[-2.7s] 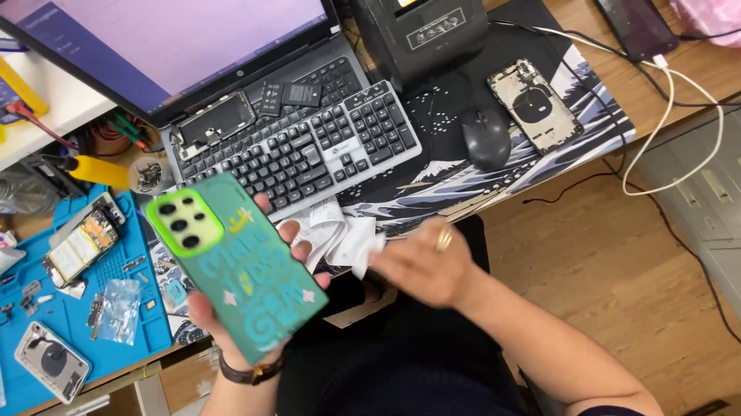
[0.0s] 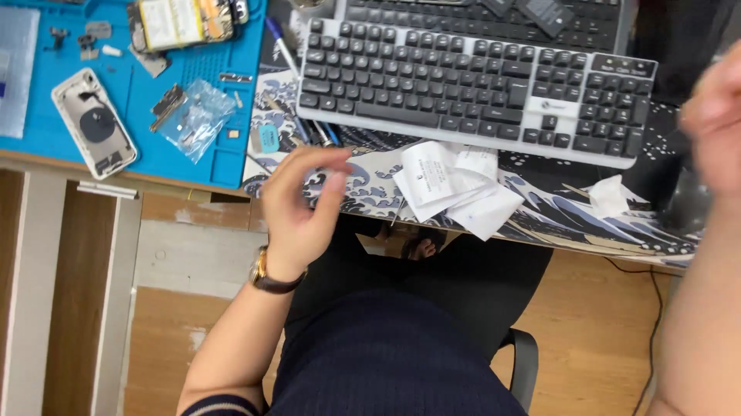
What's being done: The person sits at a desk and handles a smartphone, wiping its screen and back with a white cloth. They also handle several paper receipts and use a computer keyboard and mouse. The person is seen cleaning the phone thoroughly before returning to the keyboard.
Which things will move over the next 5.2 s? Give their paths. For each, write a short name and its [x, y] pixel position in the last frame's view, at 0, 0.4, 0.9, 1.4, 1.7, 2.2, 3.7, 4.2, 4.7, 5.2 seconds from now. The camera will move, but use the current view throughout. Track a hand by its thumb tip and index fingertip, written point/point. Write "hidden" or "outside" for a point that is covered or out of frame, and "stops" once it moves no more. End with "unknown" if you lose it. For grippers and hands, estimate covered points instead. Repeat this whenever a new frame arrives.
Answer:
blue-green banknote: hidden [470, 101] [434, 200] [272, 266] [207, 224] [118, 166] hidden hidden hidden hidden
wooden drawer with metal handle: [109, 188] [109, 188] [109, 188] [134, 212] [116, 248] [108, 236] hidden hidden hidden hidden
black computer mouse: [685, 202] [685, 202] hidden hidden hidden hidden hidden hidden [673, 196] [672, 191]
left hand: [346, 171]/[354, 151] [399, 130]/[409, 133] [107, 237]/[129, 229] [128, 234]/[161, 226] [139, 267]/[157, 252] [146, 254]/[174, 240] [309, 183]/[282, 162] [309, 176]/[290, 161] [315, 173]/[294, 157] [317, 172]/[296, 158]
right hand: [730, 61]/[693, 76] [461, 161]/[473, 125] [378, 243]/[395, 226] [206, 297]/[214, 290] [143, 257]/[151, 259] [238, 280]/[222, 279] unknown

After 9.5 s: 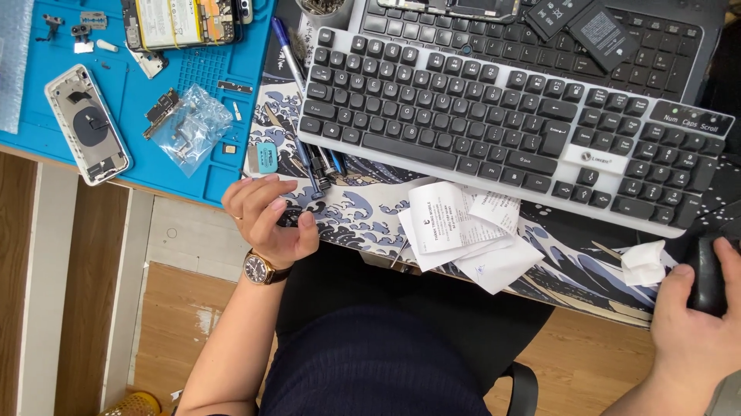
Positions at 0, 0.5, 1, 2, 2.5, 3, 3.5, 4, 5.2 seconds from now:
black computer mouse: [707, 275] [717, 273] outside [719, 270] [711, 268] [727, 269] outside outside [721, 272]
left hand: [303, 213]/[283, 204] [305, 213]/[286, 203] [311, 214]/[292, 206] [307, 213]/[290, 203] [328, 223]/[314, 183] [483, 177]/[462, 49] [481, 182]/[474, 69] [477, 181]/[470, 81] [473, 180]/[466, 85]
right hand: [690, 269]/[721, 246] [701, 267]/[731, 243] [723, 261]/outside [701, 264]/[735, 240] [686, 267]/[718, 240] unknown

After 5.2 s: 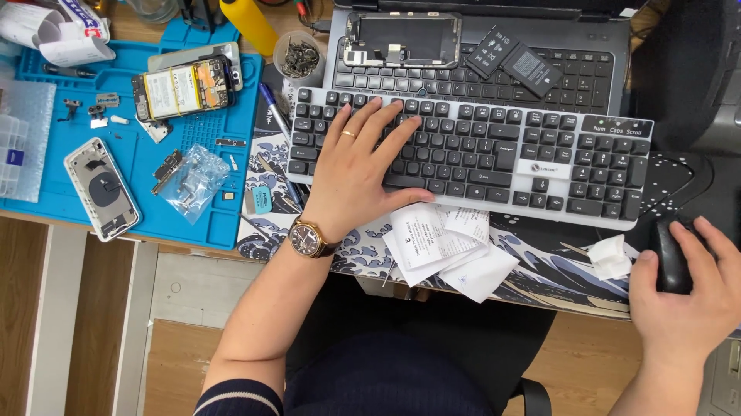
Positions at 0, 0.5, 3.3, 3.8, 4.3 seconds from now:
folded printed paper receipt: [418, 239] [418, 239] [431, 250] [439, 257] [413, 259]
left hand: [436, 197]/[418, 120] [436, 195]/[419, 120] [425, 307]/[426, 282] [429, 287]/[436, 284] [399, 314]/[386, 293]

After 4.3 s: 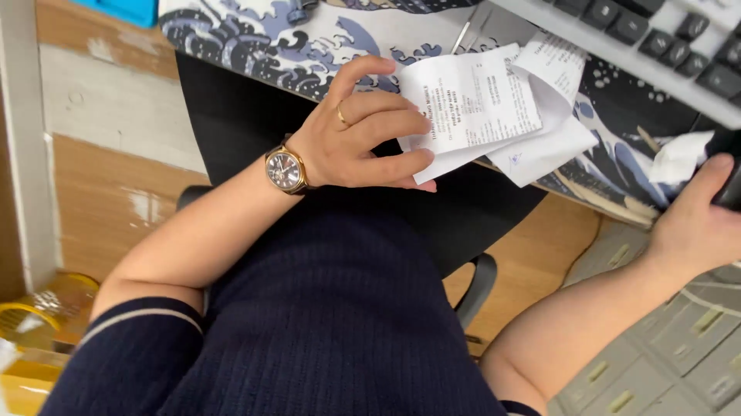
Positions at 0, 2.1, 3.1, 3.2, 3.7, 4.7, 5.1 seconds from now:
left hand: [436, 184]/[427, 151] [445, 174]/[468, 140] [482, 167]/[490, 135] [480, 168]/[493, 136] [440, 165]/[454, 164] [452, 171]/[456, 164] [457, 185]/[463, 157]

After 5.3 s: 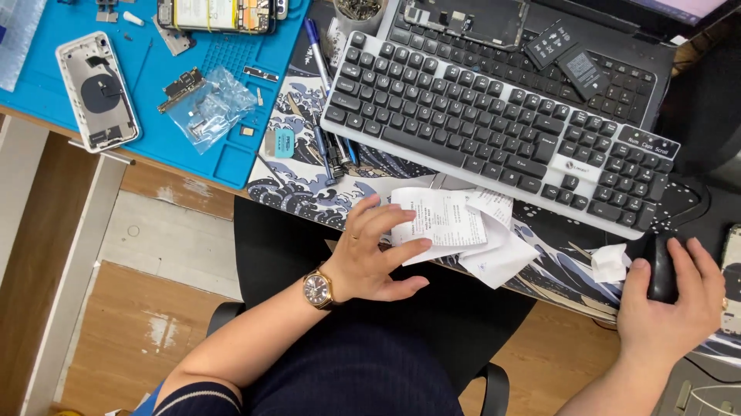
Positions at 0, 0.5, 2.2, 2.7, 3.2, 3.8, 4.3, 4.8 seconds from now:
left hand: [425, 281]/[425, 243] [401, 141]/[386, 97] [423, 136]/[406, 84] [423, 135]/[408, 87] [418, 117]/[409, 89] [414, 115]/[406, 76] stops
right hand: [647, 262]/[673, 242] [652, 265]/[675, 247] [659, 270]/[663, 287] unknown

